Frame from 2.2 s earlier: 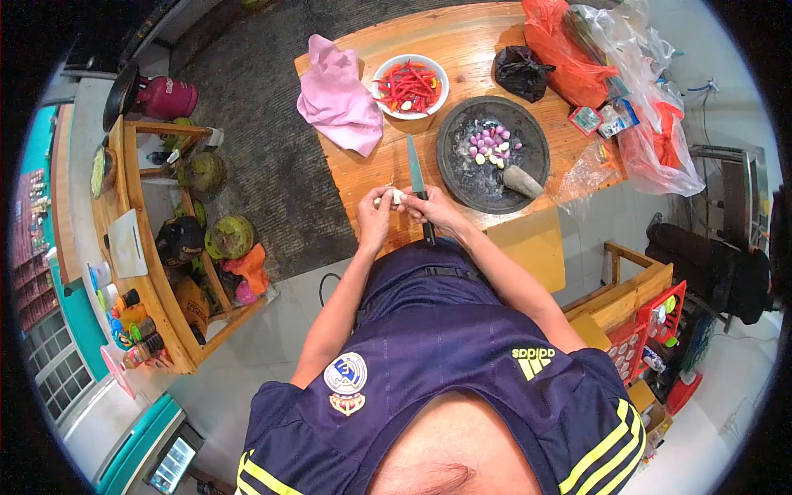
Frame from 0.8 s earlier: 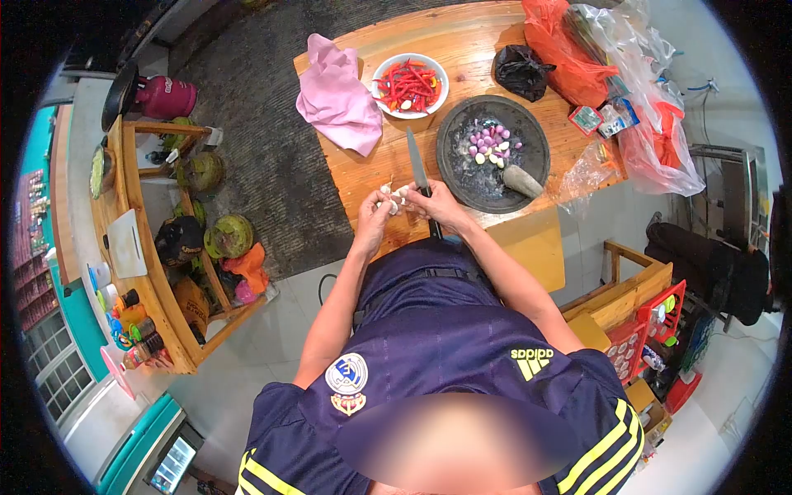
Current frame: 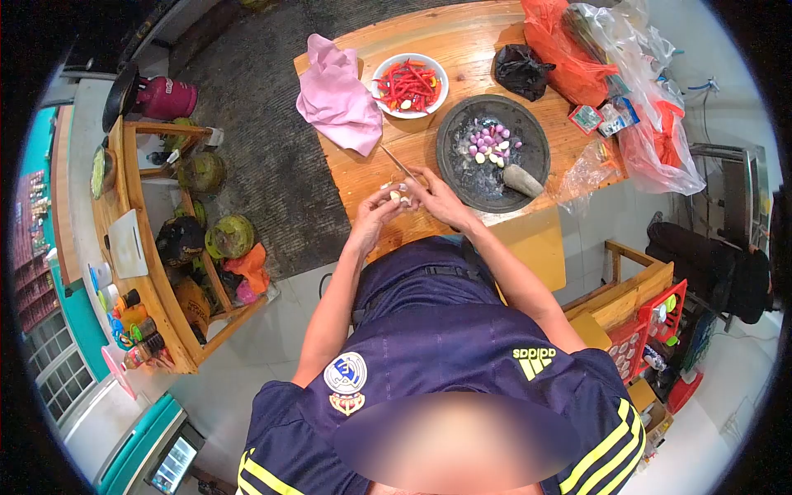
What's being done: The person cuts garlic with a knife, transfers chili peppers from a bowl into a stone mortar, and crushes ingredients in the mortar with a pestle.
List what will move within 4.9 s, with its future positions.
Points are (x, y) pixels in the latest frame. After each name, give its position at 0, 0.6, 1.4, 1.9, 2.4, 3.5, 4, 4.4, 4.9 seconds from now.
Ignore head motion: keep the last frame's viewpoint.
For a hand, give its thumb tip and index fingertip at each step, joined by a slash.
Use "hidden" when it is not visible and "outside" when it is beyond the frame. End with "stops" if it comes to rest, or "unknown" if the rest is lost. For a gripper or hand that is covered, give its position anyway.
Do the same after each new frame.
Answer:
kitchen knife with black handle: (412, 176) (406, 204) (399, 188) (404, 194) (408, 202) (401, 198) stops
left hand: (398, 200)/(400, 188) (394, 204)/(396, 199) (389, 199)/(389, 194) (386, 198)/(387, 191) (396, 205)/(394, 198) (391, 201)/(392, 191) (386, 194)/(384, 185) stops
right hand: (409, 184)/(408, 174) (406, 202)/(395, 193) (407, 191)/(399, 182) (411, 194)/(399, 192) (412, 196)/(403, 208) (404, 195)/(391, 191) stops

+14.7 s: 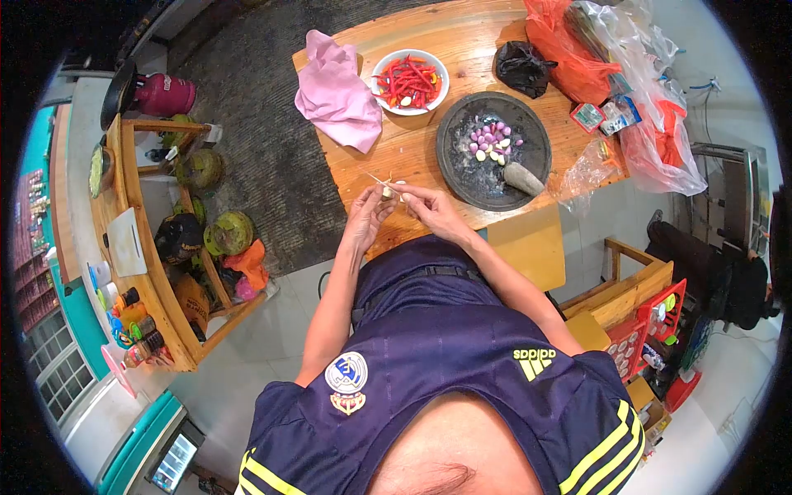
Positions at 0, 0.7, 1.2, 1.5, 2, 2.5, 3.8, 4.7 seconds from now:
kitchen knife with black handle: (401, 194) (399, 195) (401, 192) (407, 188) (410, 189) (419, 187) (423, 193) (417, 186)
white garlic clove: (386, 192) (385, 194) (389, 193) (394, 193) (393, 194) (373, 195) hidden (405, 118)
white garlic clove: hidden hidden hidden hidden hidden hidden (392, 106) (389, 181)
left hand: (376, 187)/(384, 187) (376, 186)/(390, 186) (383, 193)/(394, 195) (383, 193)/(399, 194) (394, 195)/(395, 201) (383, 189)/(380, 199) (394, 105)/(392, 108) (385, 185)/(386, 174)
right hand: (404, 198)/(390, 188) (403, 199)/(388, 189) (410, 192)/(396, 186) (415, 187)/(399, 183) (417, 187)/(402, 181) (425, 184)/(410, 179) (419, 202)/(421, 200) (419, 182)/(420, 171)

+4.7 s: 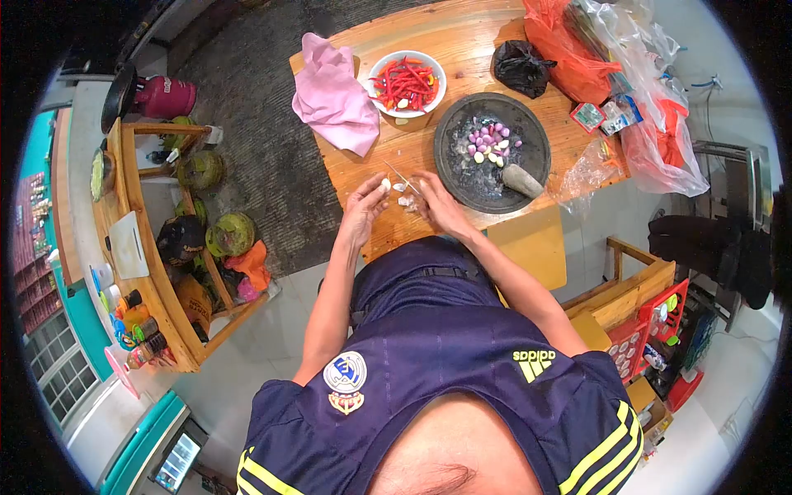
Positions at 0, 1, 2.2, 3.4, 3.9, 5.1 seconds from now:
kitchen knife with black handle: (415, 189) (427, 197) (417, 198) (398, 195) (400, 190) (411, 196)
white garlic clove: (386, 184) (389, 193) (397, 197) (393, 189) (397, 187) (385, 192)
left hand: (382, 188)/(383, 178) (394, 196)/(396, 191) (390, 195)/(394, 186) (386, 189)/(384, 184) (392, 191)/(391, 188) (383, 196)/(385, 182)
right hand: (416, 186)/(418, 174) (428, 182)/(418, 176) (416, 187)/(401, 189) (403, 201)/(393, 183) (403, 194)/(399, 191) (411, 187)/(404, 193)

